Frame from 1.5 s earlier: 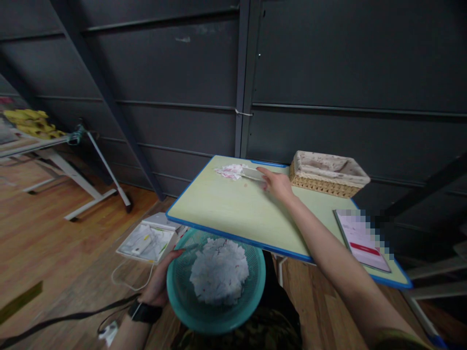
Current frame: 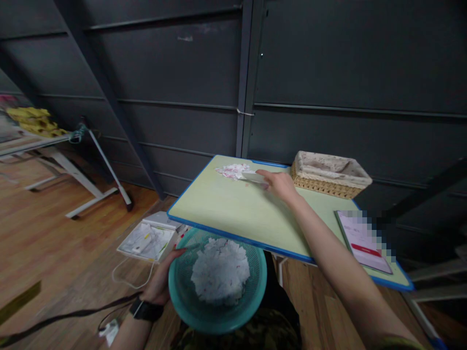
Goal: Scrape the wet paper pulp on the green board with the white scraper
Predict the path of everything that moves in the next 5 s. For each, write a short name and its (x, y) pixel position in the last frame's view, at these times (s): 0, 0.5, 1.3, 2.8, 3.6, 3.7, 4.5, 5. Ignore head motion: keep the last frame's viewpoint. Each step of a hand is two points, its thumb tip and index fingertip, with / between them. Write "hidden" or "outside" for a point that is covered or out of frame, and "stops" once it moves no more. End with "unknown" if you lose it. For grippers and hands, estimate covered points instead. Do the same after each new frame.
white rectangular scraper: (254, 178) (251, 178) (256, 178) (257, 167) (261, 172) (263, 173) (255, 169) (257, 174)
right hand: (267, 183)/(259, 172) (265, 183)/(255, 172) (269, 184)/(262, 172) (264, 168)/(258, 159) (269, 172)/(262, 162) (270, 172)/(263, 163) (263, 170)/(259, 159) (266, 173)/(261, 163)

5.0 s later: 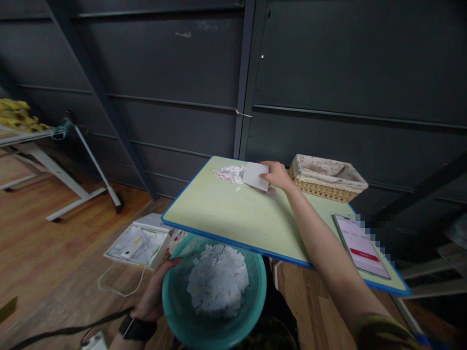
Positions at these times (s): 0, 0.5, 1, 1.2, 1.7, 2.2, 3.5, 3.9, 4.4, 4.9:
white rectangular scraper: (255, 176) (257, 175) (256, 172) (254, 175) (253, 174) (254, 176) (214, 243) (258, 176) (258, 175) (263, 176)
teal basin of paper pulp: (215, 289) (214, 289) (214, 289) (214, 289) (214, 289) (215, 289) (216, 281) (219, 279) (219, 282) (219, 283)
right hand: (265, 176)/(259, 166) (265, 175)/(259, 166) (265, 174)/(260, 163) (263, 175)/(257, 164) (261, 175)/(256, 164) (262, 177)/(255, 165) (243, 265)/(223, 252) (267, 184)/(262, 172) (269, 178)/(263, 169) (275, 179)/(268, 171)

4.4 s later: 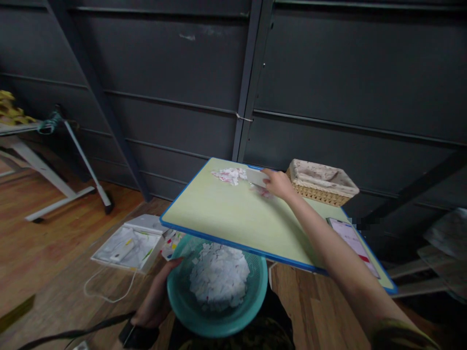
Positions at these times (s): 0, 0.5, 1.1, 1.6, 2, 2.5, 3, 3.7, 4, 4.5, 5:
white rectangular scraper: (257, 178) (262, 179) (261, 181) (264, 179) (259, 182) (254, 185) (253, 184) (251, 188) (251, 201) (242, 211) (247, 196)
right hand: (267, 181)/(261, 172) (273, 182)/(267, 174) (270, 182)/(264, 174) (273, 179)/(266, 172) (269, 183)/(261, 176) (263, 186)/(256, 179) (263, 183)/(256, 176) (261, 189)/(253, 182) (262, 201)/(256, 194) (254, 218)/(246, 213) (256, 200)/(253, 193)

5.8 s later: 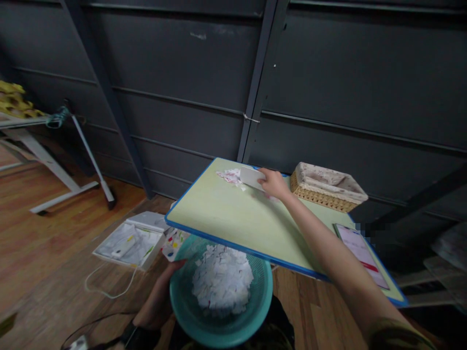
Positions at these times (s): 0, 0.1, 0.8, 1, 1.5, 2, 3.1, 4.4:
white rectangular scraper: (252, 179) (254, 180) (256, 181) (257, 178) (256, 179) (253, 179) (260, 196) (239, 240)
right hand: (262, 179)/(258, 171) (263, 180)/(258, 173) (267, 182)/(261, 174) (267, 181)/(261, 173) (265, 180)/(260, 172) (262, 180)/(257, 173) (268, 200)/(264, 190) (262, 249)/(245, 243)

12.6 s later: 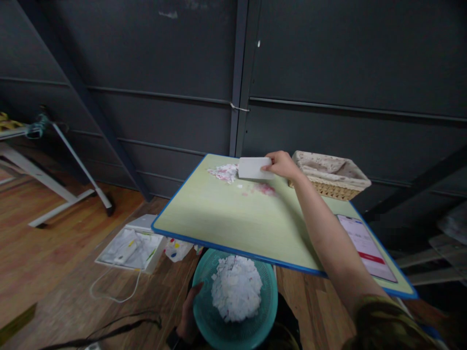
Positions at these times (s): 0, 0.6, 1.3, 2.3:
left hand: (208, 284)/(214, 274) (206, 283)/(213, 275) (199, 274)/(212, 273) (207, 284)/(214, 273)

